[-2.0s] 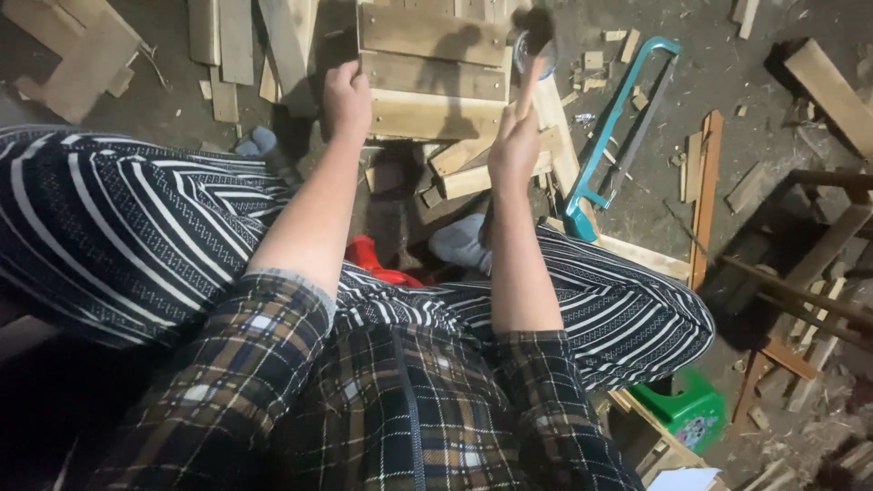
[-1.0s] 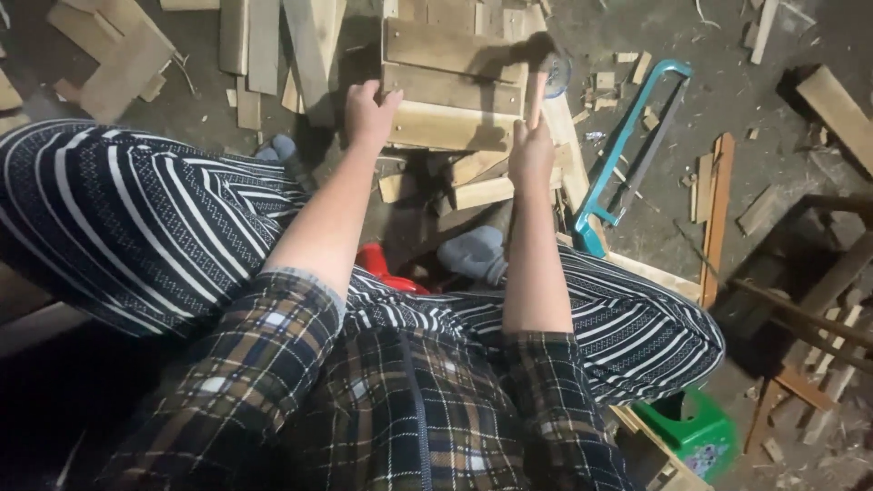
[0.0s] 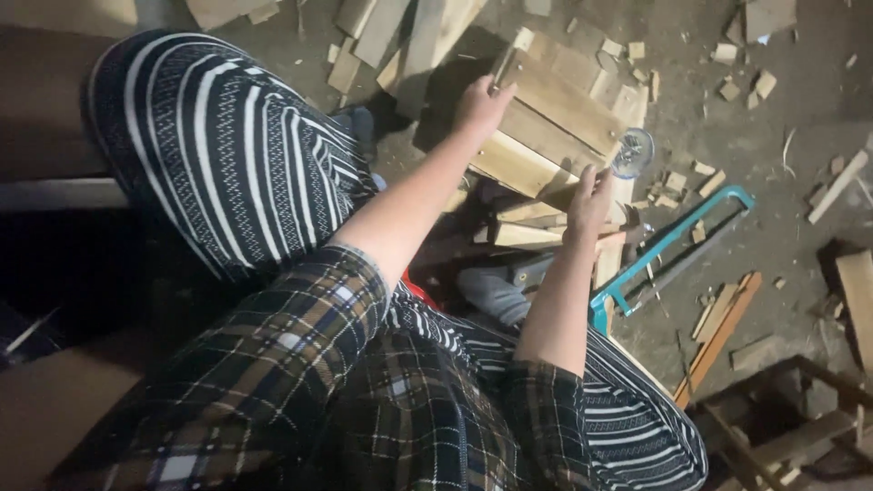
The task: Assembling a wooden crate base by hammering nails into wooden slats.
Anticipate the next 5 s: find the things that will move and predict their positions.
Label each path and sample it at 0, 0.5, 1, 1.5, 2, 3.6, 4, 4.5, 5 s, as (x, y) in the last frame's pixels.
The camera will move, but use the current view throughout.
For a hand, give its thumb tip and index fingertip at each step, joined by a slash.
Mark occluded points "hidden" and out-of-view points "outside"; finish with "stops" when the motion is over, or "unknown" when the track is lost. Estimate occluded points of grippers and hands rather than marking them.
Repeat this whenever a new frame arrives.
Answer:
slatted wooden crate: (552, 120) (522, 126) (523, 138) (527, 139) (519, 134) (517, 137) (517, 139) (520, 137) (527, 125)
yellowish wooden slat: hidden hidden hidden hidden hidden hidden outside outside (585, 40)
left hand: (511, 89)/(499, 89) (511, 72)/(479, 76) (488, 74)/(479, 80) (507, 70)/(479, 68) (510, 88)/(475, 77) outside outside outside (584, 8)/outside
right hand: (592, 173)/(593, 169) (543, 175)/(550, 186) (543, 182)/(573, 181) (542, 181)/(559, 187) (535, 181)/(568, 186) (547, 180)/(566, 180) (547, 182)/(574, 176) (551, 181)/(565, 183) (556, 166)/(575, 177)

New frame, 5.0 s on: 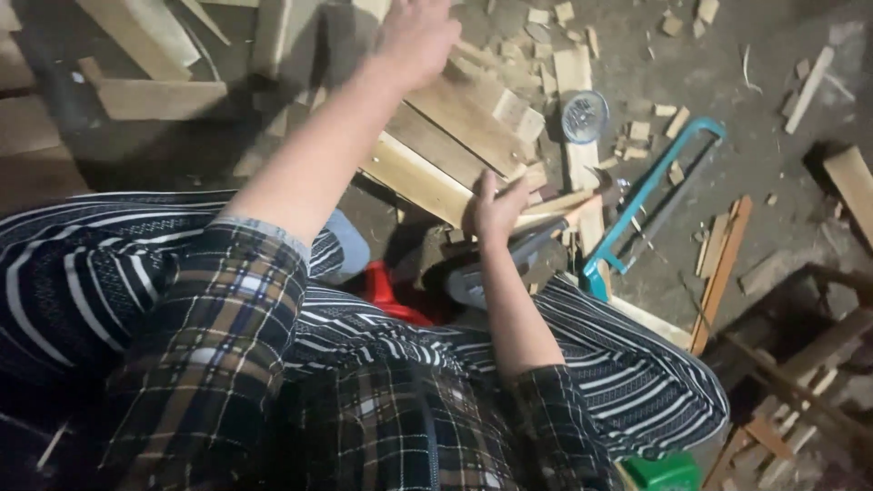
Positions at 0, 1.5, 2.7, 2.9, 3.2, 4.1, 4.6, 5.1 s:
slatted wooden crate: (450, 143) (466, 144) (472, 145) (470, 142) (470, 139) (463, 138) (457, 131) (468, 126)
yellowish wooden slat: (467, 55) (523, 93) (585, 48) (570, 81) (533, 79) (543, 99) (545, 100) (534, 94)
left hand: (451, 28)/(454, 11) (488, 83)/(507, 86) (555, 51)/(558, 17) (527, 51)/(526, 23) (470, 35)/(470, 20) (503, 101)/(521, 78) (500, 102)/(519, 85) (443, 39)/(443, 15)
right hand: (488, 175)/(513, 178) (492, 168)/(517, 164) (494, 166)/(518, 164) (493, 165)/(517, 167) (495, 164)/(524, 158) (493, 164)/(523, 159) (492, 164)/(521, 159) (505, 154)/(532, 155)

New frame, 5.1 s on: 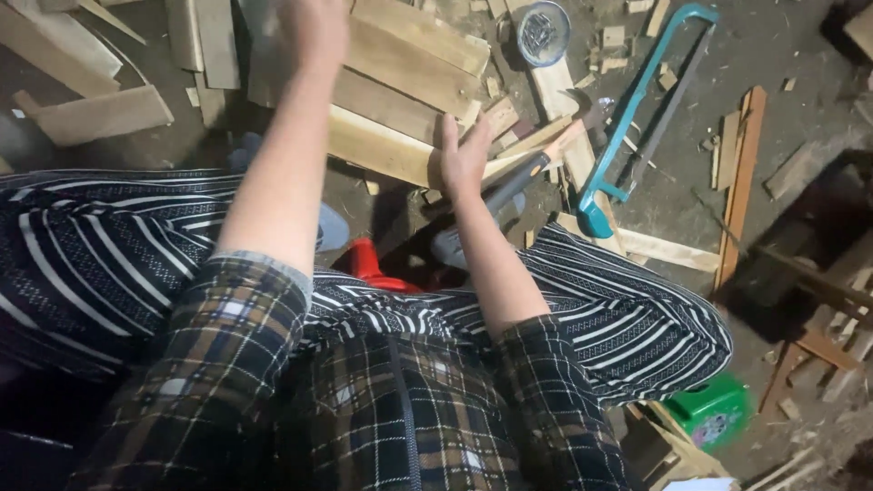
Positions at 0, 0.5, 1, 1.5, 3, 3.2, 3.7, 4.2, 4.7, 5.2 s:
slatted wooden crate: (402, 95) (381, 111) (382, 94) (386, 103) stops
short wooden offcut: (535, 139) (535, 139) (535, 139) (524, 144) (551, 129) (562, 130) (488, 106) (517, 140) stops
left hand: (349, 6)/outside (315, 49)/(308, 41) (321, 42)/(303, 52) (320, 47)/(305, 46) (328, 50)/(311, 66) (328, 49)/(312, 61) (330, 47)/(312, 59) (287, 46)/(301, 64) (299, 109)/(259, 97) (274, 60)/(279, 68)
right hand: (448, 117)/(480, 110) (479, 121)/(491, 107) (499, 135)/(503, 134) (460, 188)/(469, 178) (500, 158)/(510, 144) (525, 162)/(527, 155) (501, 144)/(495, 131) (482, 130)/(472, 130) (459, 139)/(457, 140) (457, 139)/(459, 142)

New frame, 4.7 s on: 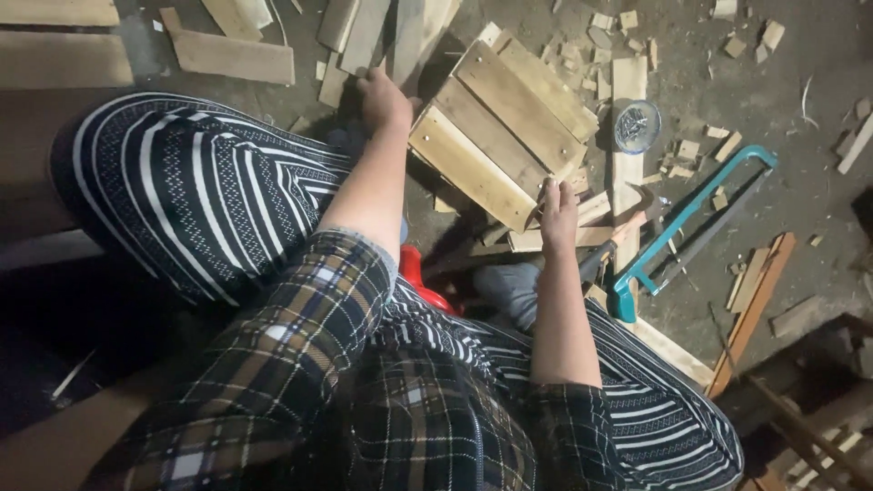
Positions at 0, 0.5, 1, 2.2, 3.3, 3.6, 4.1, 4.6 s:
slatted wooden crate: (502, 130) (496, 132) (496, 127) (491, 125) (483, 124) (485, 120) (501, 107) (512, 101)
grey wooden slat: (408, 41) (418, 24) (422, 38) (405, 23) stops
pale brown wooden slat: (333, 85) (333, 85) (333, 85) (333, 85) (333, 85) (333, 85) (333, 85) (353, 58)
left hand: (412, 101)/(381, 77) (415, 52)/(413, 60) (389, 57)/(384, 63) (393, 81)/(384, 82) (422, 80)/(419, 96) (439, 79)/(441, 91) (365, 83)/(337, 73) (348, 74)/(341, 67)
right hand: (552, 184)/(546, 184) (549, 183)/(545, 186) (551, 181)/(545, 183) (553, 175)/(546, 175) (549, 175)/(539, 178) (545, 161)/(527, 181) (561, 158)/(577, 153) (547, 160)/(576, 148)

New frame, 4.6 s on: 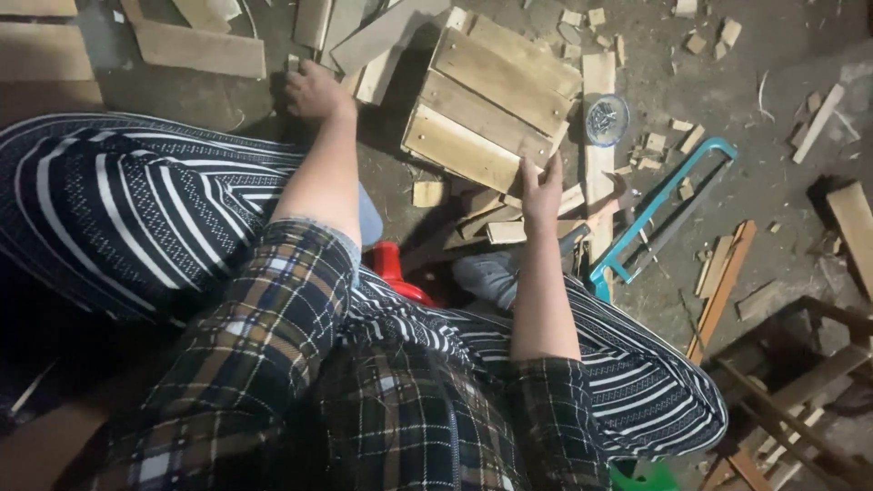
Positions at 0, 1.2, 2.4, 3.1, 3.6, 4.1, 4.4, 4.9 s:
yellowish wooden slat: (525, 57) (525, 57) (630, 123) (601, 120) (600, 131) (598, 126) stops
pale brown wooden slat: (327, 61) outside (518, 45) (551, 65) (547, 59) stops
left hand: (323, 77)/(314, 71) outside (457, 4)/outside (510, 59)/(527, 42) (509, 38)/(517, 34) (504, 50)/(519, 34) (505, 50)/(521, 34) (503, 50)/(526, 23)
right hand: (526, 164)/(553, 151) (532, 160)/(560, 149) (628, 180)/(635, 175) (611, 180)/(614, 176) (613, 184)/(614, 180) (609, 179)/(612, 173) (604, 177)/(607, 172) (601, 176)/(605, 170)

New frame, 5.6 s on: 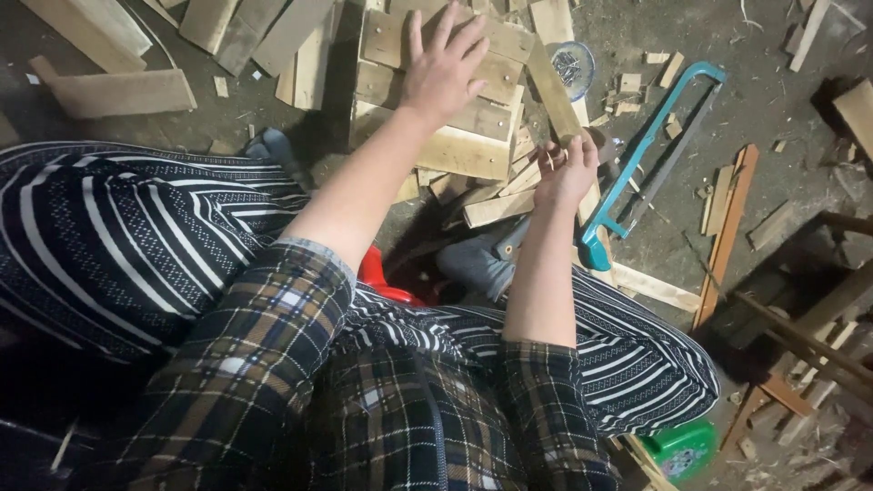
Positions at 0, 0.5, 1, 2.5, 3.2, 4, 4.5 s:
claw hammer: (516, 240) (516, 240) (516, 240) (586, 173) (527, 146) (519, 131) (529, 127)
yellowish wooden slat: (552, 93) (550, 111) (537, 115) (541, 129) stops
left hand: (483, 80)/(485, 38) (465, 59)/(470, 22) (460, 83)/(442, 20) (464, 105)/(442, 26) (472, 122)/(466, 50) (475, 126)/(471, 46) (477, 119)/(472, 40)
right hand: (578, 140)/(580, 132) (570, 154)/(572, 146) (539, 134)/(563, 117) (571, 171)/(575, 169) (508, 171)/(508, 162) (507, 159)/(511, 153) (515, 158)/(523, 155)

